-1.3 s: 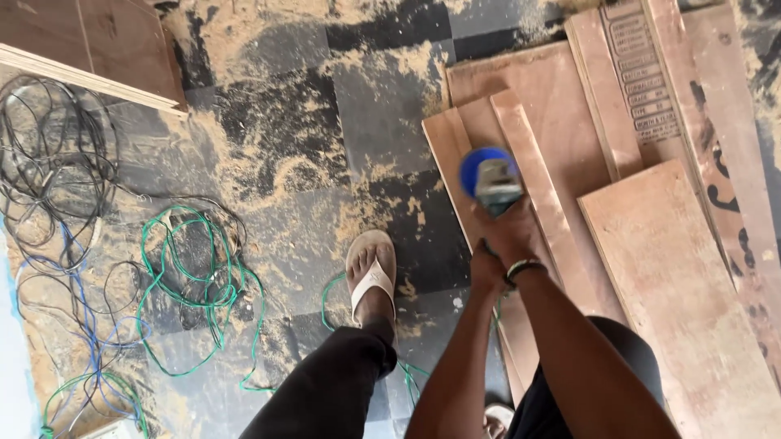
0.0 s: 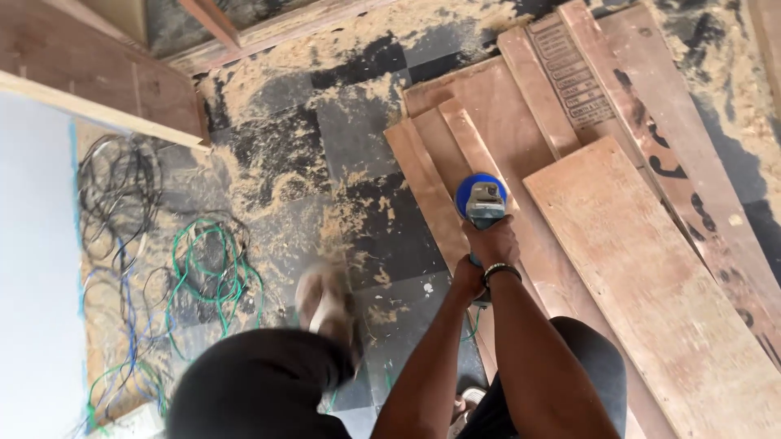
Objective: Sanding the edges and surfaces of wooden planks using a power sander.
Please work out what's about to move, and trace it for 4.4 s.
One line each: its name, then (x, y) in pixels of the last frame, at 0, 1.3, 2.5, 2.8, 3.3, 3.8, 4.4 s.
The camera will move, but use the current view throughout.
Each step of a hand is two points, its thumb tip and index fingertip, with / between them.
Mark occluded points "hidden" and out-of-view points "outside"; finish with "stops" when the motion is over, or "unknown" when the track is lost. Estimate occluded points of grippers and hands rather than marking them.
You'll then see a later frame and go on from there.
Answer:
power sander with blue disc: (484, 207) (468, 195) (473, 179) (498, 211) (537, 243) (557, 250) (499, 275)
left hand: (495, 268)/(483, 264) (477, 245)/(473, 251) (477, 231)/(485, 231) (497, 264)/(506, 265) (531, 297)/(538, 299) (538, 299)/(547, 306) outside
right hand: (463, 225)/(507, 221) (448, 209)/(489, 207) (445, 191)/(489, 184) (473, 223)/(517, 222) (509, 258)/(557, 262) (528, 263)/(575, 273) (464, 278)/(500, 288)

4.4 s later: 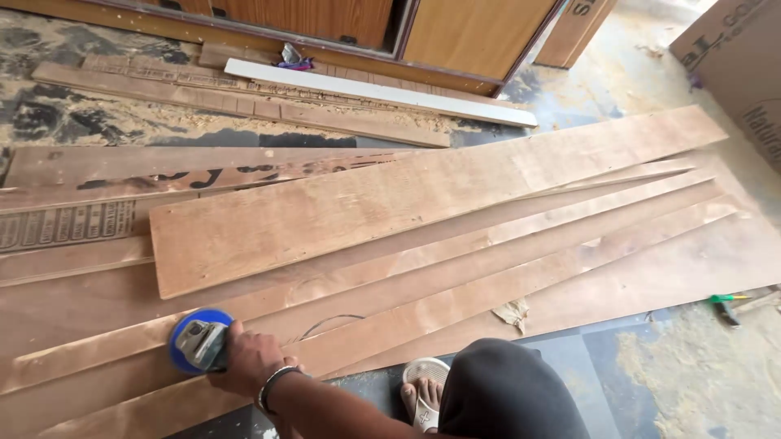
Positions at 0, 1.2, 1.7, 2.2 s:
power sander with blue disc: (207, 345) (261, 304) (245, 309) (152, 391)
left hand: (470, 242)/(475, 243) (307, 334)/(307, 326) (311, 343)/(304, 345) (206, 413)/(218, 396)
right hand: (209, 383)/(240, 342) (250, 337)/(280, 305) (238, 343)/(268, 308) (127, 389)/(168, 362)

